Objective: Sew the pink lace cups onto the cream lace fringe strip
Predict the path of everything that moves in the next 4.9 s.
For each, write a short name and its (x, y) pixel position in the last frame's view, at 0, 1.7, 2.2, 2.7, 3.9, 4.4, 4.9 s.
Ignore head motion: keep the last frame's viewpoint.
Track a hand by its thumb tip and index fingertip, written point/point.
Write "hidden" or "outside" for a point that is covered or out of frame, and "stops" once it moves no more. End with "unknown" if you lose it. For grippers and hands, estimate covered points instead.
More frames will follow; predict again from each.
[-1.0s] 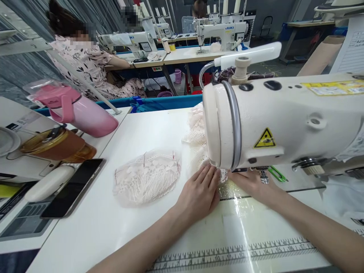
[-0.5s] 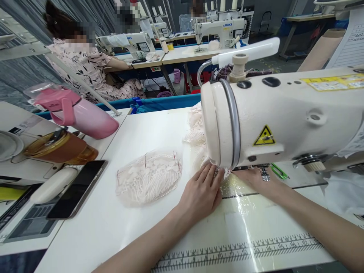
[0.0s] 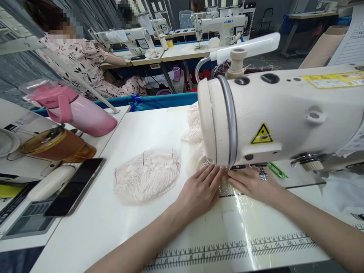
pink lace cup: hidden (140, 179) (124, 185) (235, 223) (220, 204) (220, 196) (215, 192)
left hand: (218, 187)/(224, 171) (178, 166)/(177, 162) (120, 168)/(145, 164) (234, 214)/(237, 206) (217, 173)/(216, 168) (221, 183)/(227, 169) (219, 183)/(224, 172)

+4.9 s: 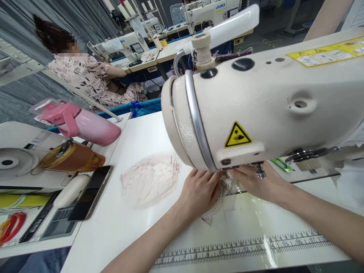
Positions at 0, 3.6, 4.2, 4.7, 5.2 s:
pale lace strip with sewn cups: (187, 147) (187, 147) (185, 135) (186, 131) (186, 131)
pink lace cup: (216, 191) (215, 177) (210, 174) (211, 170) (211, 169)
left hand: (219, 182)/(224, 170) (213, 187)/(226, 174) (213, 181)/(220, 172) (218, 184)/(222, 171) (221, 187)/(222, 170)
right hand: (244, 179)/(224, 172) (240, 173)/(230, 176) (235, 178)/(223, 178) (235, 178)/(224, 177) (238, 176)/(228, 176)

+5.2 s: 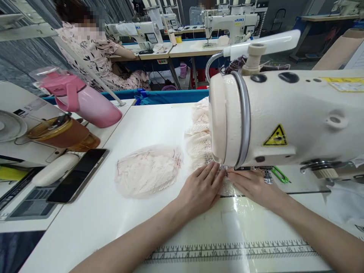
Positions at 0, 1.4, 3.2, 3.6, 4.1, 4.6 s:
pink lace cup: (213, 168) (214, 167) (214, 174) stops
left hand: (221, 188)/(224, 171) (216, 177)/(220, 176) (222, 198)/(217, 203) (219, 191)/(229, 173) stops
right hand: (239, 180)/(229, 178) (234, 179)/(224, 175) (232, 197)/(230, 202) (230, 196)/(227, 199) (230, 195)/(225, 199) (233, 188)/(226, 193)

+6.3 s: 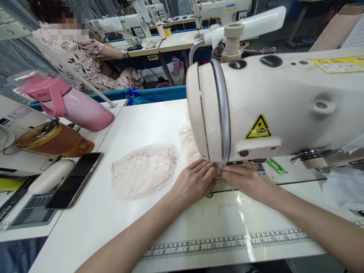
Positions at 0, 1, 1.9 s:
pale lace strip with sewn cups: (187, 135) (190, 125) (190, 124)
pink lace cup: (207, 165) (201, 155) (200, 151)
left hand: (214, 174)/(217, 174) (216, 176)/(224, 166) (216, 173)/(220, 165)
right hand: (230, 174)/(222, 178) (238, 168)/(227, 167) (230, 172)/(225, 166)

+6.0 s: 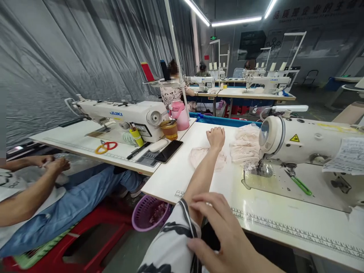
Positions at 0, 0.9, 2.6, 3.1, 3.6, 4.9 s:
pink lace cup: hidden hidden (212, 157) (199, 129) (256, 180) (251, 185)
right hand: (192, 244)/(190, 207) (229, 235)/(225, 226) unknown

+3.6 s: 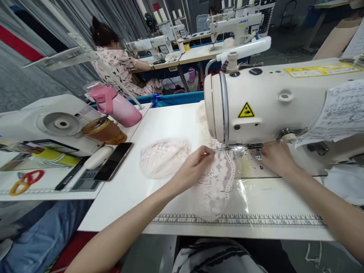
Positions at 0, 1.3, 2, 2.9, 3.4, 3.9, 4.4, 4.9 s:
pink lace cup: (215, 182) (218, 180) (217, 178) (217, 169) (218, 164) (216, 163) stops
left hand: (210, 156)/(213, 160) (229, 168)/(229, 157) (230, 168)/(230, 156) (209, 197)/(215, 194) (219, 175)/(228, 172) (222, 173)/(228, 172) (223, 175)/(230, 172) (224, 173)/(231, 169)

